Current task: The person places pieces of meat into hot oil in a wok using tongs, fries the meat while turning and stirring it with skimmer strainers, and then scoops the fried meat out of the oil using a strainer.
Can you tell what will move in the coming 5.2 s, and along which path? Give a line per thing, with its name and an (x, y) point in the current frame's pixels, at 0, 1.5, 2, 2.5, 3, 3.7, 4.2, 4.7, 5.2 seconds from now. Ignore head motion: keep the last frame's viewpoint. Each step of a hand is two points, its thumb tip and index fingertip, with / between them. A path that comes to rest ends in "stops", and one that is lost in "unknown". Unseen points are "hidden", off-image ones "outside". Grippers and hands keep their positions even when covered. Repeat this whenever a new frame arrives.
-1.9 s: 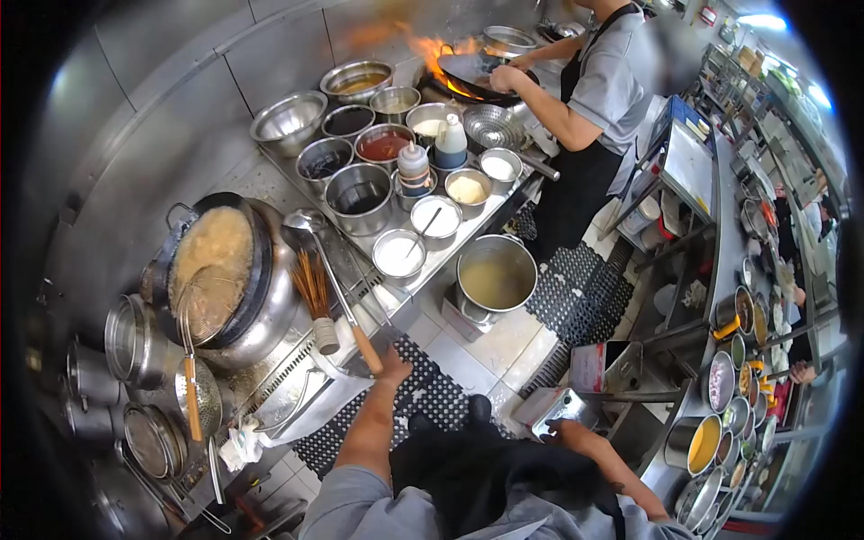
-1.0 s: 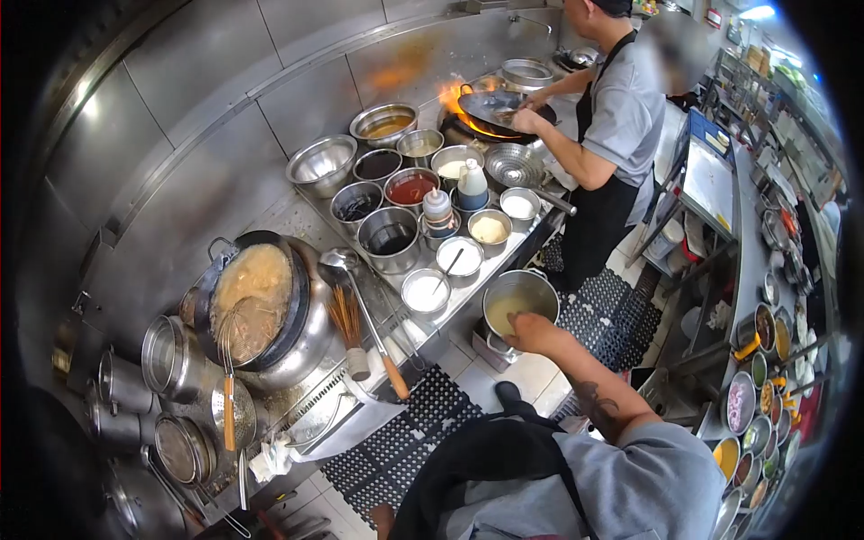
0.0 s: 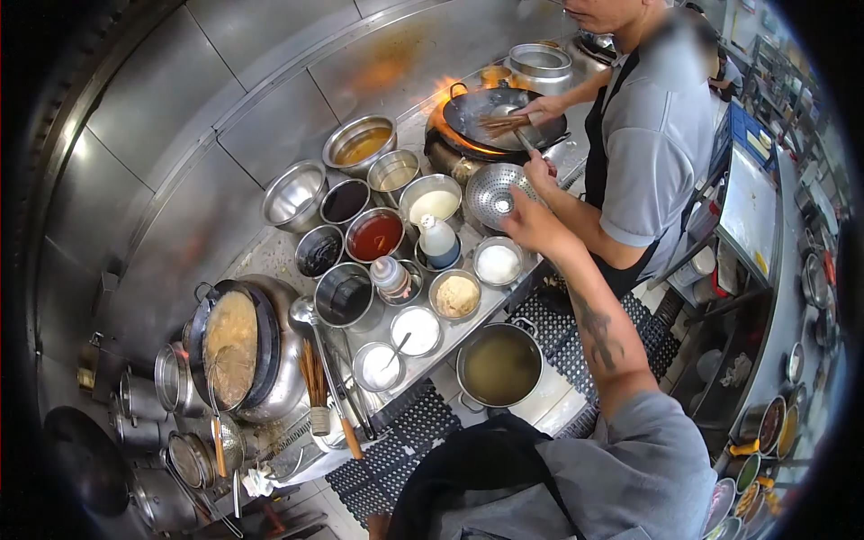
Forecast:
left hand: (387, 506)/(388, 506) (400, 530)/(403, 531) (411, 533)/(414, 535) (397, 534)/(401, 536) (384, 533)/(388, 534) outside outside (316, 513)/(313, 508) (304, 485)/(307, 481)
right hand: (506, 223)/(512, 192) (509, 156)/(513, 131) (447, 307)/(422, 283) (452, 458)/(447, 443) (387, 530)/(378, 519) (493, 396)/(505, 353) (502, 350)/(518, 347) (515, 408)/(542, 378) (469, 496)/(479, 488)

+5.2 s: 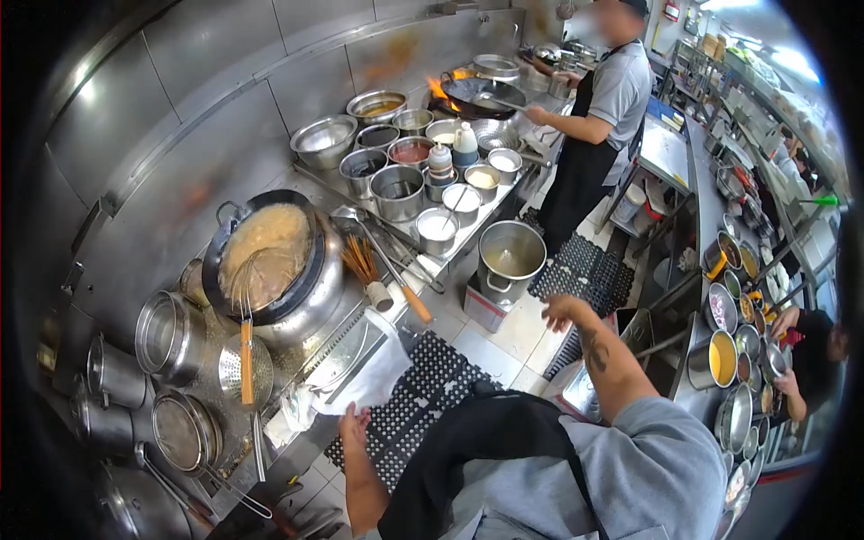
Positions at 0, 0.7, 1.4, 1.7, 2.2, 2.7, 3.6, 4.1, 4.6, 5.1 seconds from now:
fine mesh skimmer with wire handle: (184, 439) (184, 439) (184, 439) (184, 439) (184, 439) (188, 439) (220, 257) (278, 211) (251, 228) (249, 238)
wire spider strainer with wooden handle: (247, 309) (247, 309) (247, 309) (247, 309) (247, 309) (247, 309) (247, 309) (247, 309) (243, 316) (171, 402)
left hand: (352, 404)/(352, 405) (399, 441)/(396, 442) (417, 446)/(418, 451) (322, 453)/(320, 455) (241, 500)/(221, 508) (225, 478)/(229, 484) (327, 372)/(335, 361) (363, 441)/(354, 442) (257, 398)/(236, 394) (328, 466)/(302, 432)
right hand: (543, 317)/(545, 315) (568, 160)/(558, 144) (509, 294)/(500, 286) (522, 260)/(517, 249) (430, 373)/(424, 356) (343, 463)/(333, 452) (318, 317)/(309, 321) (343, 228)/(338, 228) (313, 247)/(312, 248) (312, 245)/(310, 241)

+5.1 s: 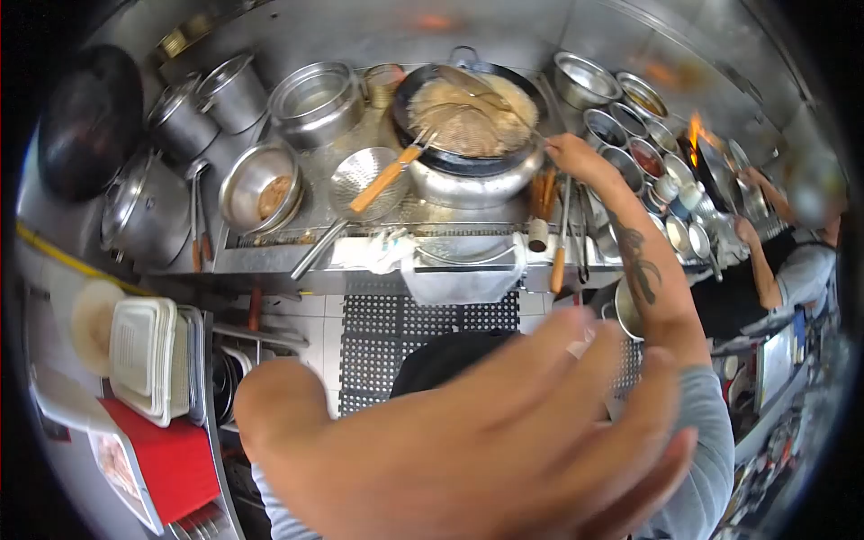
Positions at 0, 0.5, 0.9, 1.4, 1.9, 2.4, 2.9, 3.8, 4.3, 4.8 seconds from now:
fine mesh skimmer with wire handle: (479, 92) (485, 90) (472, 99) (514, 89) (480, 78) (494, 90) (494, 95) (513, 105) (521, 82) (542, 97)
left hand: (633, 407)/(658, 357) (371, 215)/(364, 189) (366, 198)/(358, 178) (364, 196)/(356, 180) (365, 191)/(356, 183) (361, 186)/(350, 178) (358, 184)/(346, 178) (357, 180)/(343, 176) (365, 191)/(352, 190) (363, 189)/(349, 188)
right hand: (549, 151)/(547, 146) (554, 152)/(551, 149) (542, 151)/(539, 151) (576, 147)/(570, 150) (548, 134)/(547, 141) (566, 144)/(562, 151) (564, 146)/(559, 151) (544, 148)/(540, 150) (560, 145)/(555, 145) (581, 148)/(576, 150)

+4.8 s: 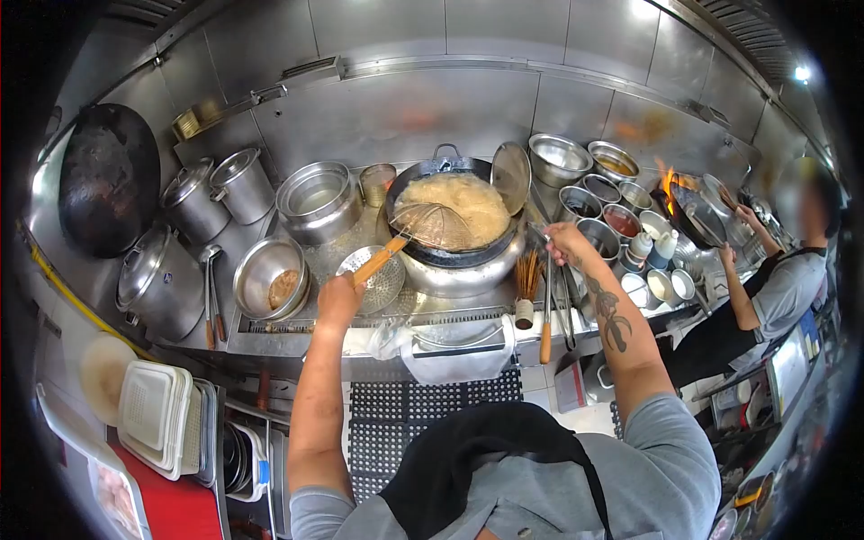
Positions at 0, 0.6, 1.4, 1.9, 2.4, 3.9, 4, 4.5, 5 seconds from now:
fine mesh skimmer with wire handle: (514, 186) (511, 182) (539, 192) (505, 133) (334, 175) (479, 178) (462, 180) (469, 172) (472, 196)
wire spider strainer with wooden handle: (405, 238) (411, 240) (421, 245) (419, 250) (419, 250) (421, 245) stops
left hand: (363, 286)/(352, 284) (375, 298)/(364, 296) (391, 329)/(375, 311) (376, 491)/(360, 485) (333, 498)/(327, 498) (393, 309)/(379, 295) (394, 303)/(384, 290) stops
right hand: (548, 230)/(544, 232) (550, 234)/(545, 236) (576, 243)/(569, 243) (555, 200)/(544, 199) (362, 221)/(363, 224) (544, 240)/(540, 240) (527, 234)/(524, 232) (511, 222)/(511, 223) (537, 243)/(539, 249)

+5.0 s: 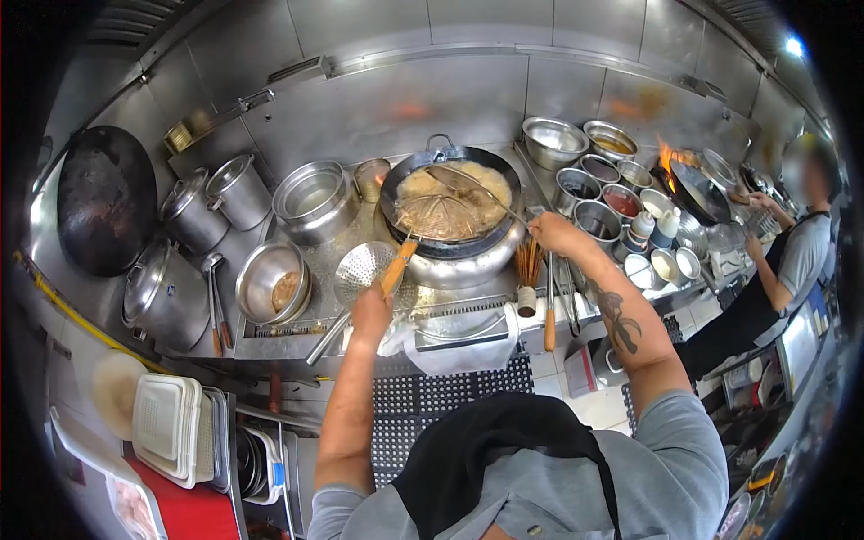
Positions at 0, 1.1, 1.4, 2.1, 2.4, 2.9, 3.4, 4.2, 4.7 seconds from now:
fine mesh skimmer with wire handle: (463, 185) (479, 181) (480, 173) (459, 167) (477, 174) (456, 191) (493, 184) (517, 184) (504, 187)
left hand: (390, 295)/(379, 288) (400, 307)/(391, 297) (414, 300)/(409, 282) (402, 304)/(393, 278) (404, 301)/(397, 277) (407, 291)/(396, 271) (407, 291)/(399, 270) (422, 289)/(413, 277) (424, 292)/(412, 278)
right hand: (533, 229)/(535, 235) (536, 226)/(541, 239) (549, 231)/(552, 243) (530, 223)/(529, 225) (534, 237)/(531, 232) (526, 237)/(527, 242) (544, 241)/(544, 245) (558, 239)/(556, 246) (558, 236)/(559, 241)

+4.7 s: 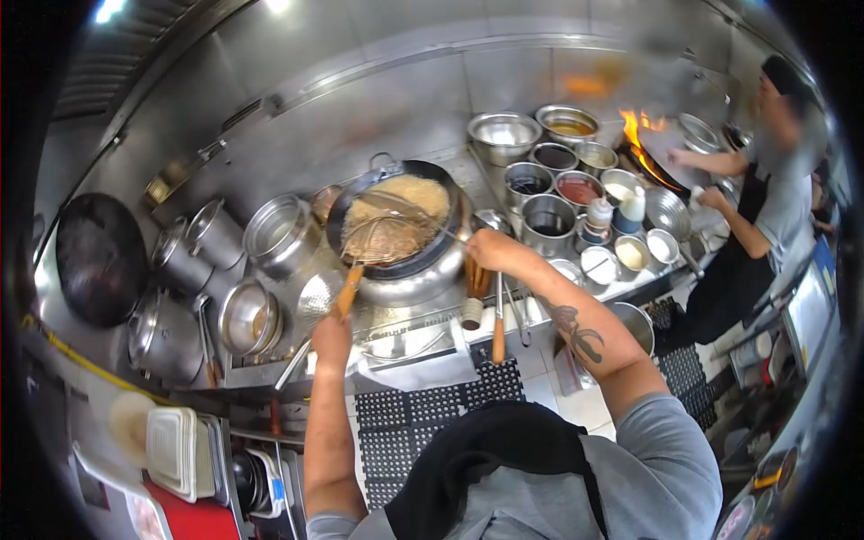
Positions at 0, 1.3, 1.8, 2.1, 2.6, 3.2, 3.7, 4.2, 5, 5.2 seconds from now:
fine mesh skimmer with wire handle: (402, 209) (372, 199) (365, 199) (350, 217) (378, 218) (393, 186) (395, 184) (326, 220) (325, 234) (327, 218)
wire spider strainer with wooden handle: (360, 262) (348, 264) (342, 264) (340, 265) (336, 266) (334, 266) (319, 265) (322, 266) stops
left hand: (347, 321)/(336, 309) (330, 321)/(322, 307) (326, 322)/(316, 307) (325, 321)/(318, 308) (321, 317)/(312, 303) (317, 320)/(310, 307) (299, 308)/(297, 300) (309, 315)/(303, 306) stops
right hand: (469, 250)/(475, 254) (424, 240)/(425, 239) (419, 236)/(425, 235) (414, 240)/(423, 238) (443, 250)/(448, 261) (444, 218)/(446, 230) (440, 219)/(441, 228) (376, 236)/(380, 236) (373, 249)/(380, 248) (369, 254)/(375, 251)

